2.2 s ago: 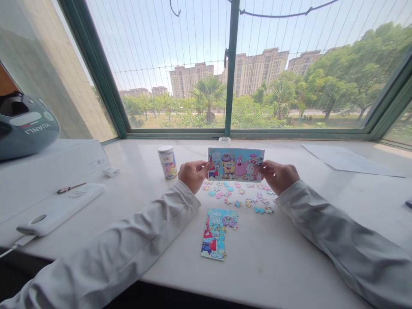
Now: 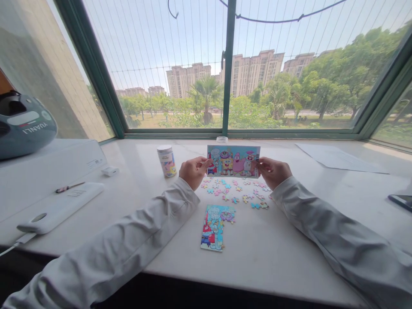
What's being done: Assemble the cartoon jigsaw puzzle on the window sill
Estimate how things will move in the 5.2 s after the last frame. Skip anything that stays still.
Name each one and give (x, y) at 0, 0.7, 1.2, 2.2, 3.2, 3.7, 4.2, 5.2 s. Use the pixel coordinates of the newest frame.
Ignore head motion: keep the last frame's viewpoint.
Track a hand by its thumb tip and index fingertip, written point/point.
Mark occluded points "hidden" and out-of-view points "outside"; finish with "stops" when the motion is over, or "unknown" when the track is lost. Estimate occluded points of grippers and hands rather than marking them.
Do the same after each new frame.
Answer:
cartoon reference picture sheet: (233, 160) (232, 163) (220, 152) (217, 151) (222, 158) (224, 161) (223, 161) (226, 165)
yellow and blue jigsaw piece: hidden hidden hidden (219, 186) (230, 205) (236, 230) stops
left hand: (212, 160)/(210, 165) (212, 164)/(209, 165) (204, 155)/(201, 158) (202, 155)/(200, 157) (207, 160)/(204, 163) (209, 161)/(205, 164) stops
right hand: (253, 162)/(252, 167) (252, 164)/(252, 168) (248, 166)/(248, 168) (218, 185)/(219, 182) (227, 204)/(232, 204) (233, 222)/(234, 221) (239, 233)/(235, 224) (238, 234)/(233, 225)

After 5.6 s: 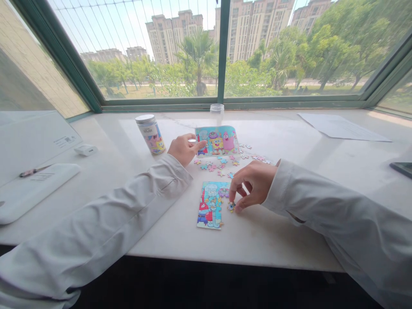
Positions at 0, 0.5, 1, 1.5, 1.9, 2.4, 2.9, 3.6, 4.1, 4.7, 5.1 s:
cartoon reference picture sheet: (217, 141) (222, 148) stops
yellow and blue jigsaw piece: (231, 207) (235, 210) (232, 204) (232, 204) (232, 203) (231, 202) (230, 206) (240, 211) (236, 205) (232, 200) (231, 201)
left hand: (207, 144)/(200, 142) (225, 163)/(217, 161) (232, 188)/(225, 184) (232, 190)/(226, 187) (235, 195)/(226, 189) (233, 193)/(225, 188) stops
right hand: (234, 212)/(229, 201) (237, 215)/(235, 204) (235, 207)/(232, 197) (235, 203)/(237, 194) (234, 204)/(236, 197) (236, 204)/(233, 197) (235, 211)/(228, 204) (242, 218)/(236, 204) (234, 207)/(236, 200) (227, 203)/(234, 195) (227, 207)/(236, 191)

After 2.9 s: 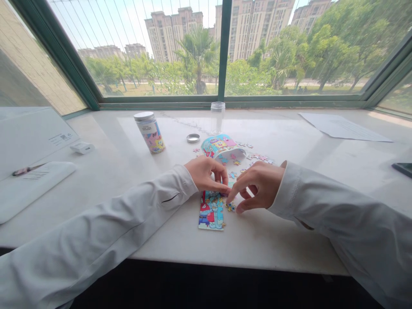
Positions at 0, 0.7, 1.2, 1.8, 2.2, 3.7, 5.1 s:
cartoon reference picture sheet: (223, 147) (223, 147) (223, 147) (223, 147) (223, 147) (223, 147) (221, 134)
yellow and blue jigsaw piece: (231, 207) (241, 212) (237, 206) (233, 201) stops
left hand: (233, 193)/(226, 188) (233, 194)/(225, 188) (234, 194)/(226, 188) (233, 194)/(225, 188) (233, 194)/(225, 188) (230, 172)/(221, 170) (215, 157)/(208, 113)
right hand: (237, 212)/(229, 204) (244, 220)/(237, 205) (236, 208)/(237, 201) (228, 204)/(235, 196) (228, 208)/(237, 192) (234, 164)/(241, 166) (256, 123)/(248, 136)

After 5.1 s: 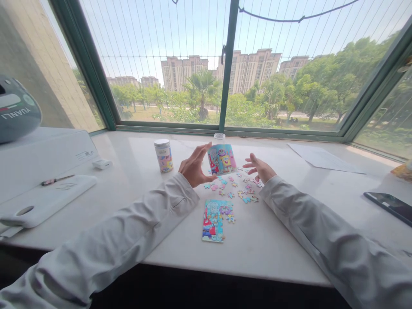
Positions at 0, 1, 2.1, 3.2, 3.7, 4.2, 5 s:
left hand: (217, 178)/(212, 144) (211, 175)/(212, 143) (214, 163)/(210, 163) (218, 164)/(214, 164) (216, 161)/(214, 168) (215, 160)/(212, 162) (217, 160)/(214, 164)
right hand: (250, 153)/(244, 161) (244, 161)/(246, 159) (242, 162)/(247, 163) (241, 163)/(243, 165) (239, 163)/(237, 166) (243, 162)/(242, 173) (249, 159)/(248, 167)

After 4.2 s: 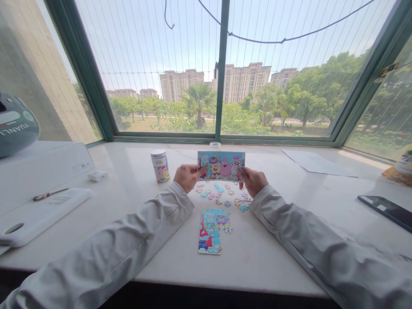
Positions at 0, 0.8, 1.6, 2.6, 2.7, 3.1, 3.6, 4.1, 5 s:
cartoon reference picture sheet: (221, 166) (223, 164) (223, 165) (210, 158) (208, 159) (210, 161) (211, 161) (213, 165) (215, 167)
yellow jigsaw piece: (238, 203) (238, 203) (238, 203) (238, 203) (238, 203) (236, 202) (229, 199) (224, 205) (220, 222)
left hand: (210, 168)/(208, 171) (212, 169)/(209, 173) (211, 169)/(209, 174) (203, 165)/(201, 169) (203, 165)/(201, 168) (205, 166)/(203, 170) (206, 167)/(205, 170) (209, 169)/(206, 173) (210, 171)/(207, 174)
right hand: (238, 170)/(238, 180) (243, 167)/(243, 174) (244, 167)/(243, 174) (236, 181)/(240, 184) (235, 194)/(238, 190) (236, 207)/(236, 199) (229, 201)/(231, 202) (225, 202)/(228, 206) (220, 220)/(217, 215)

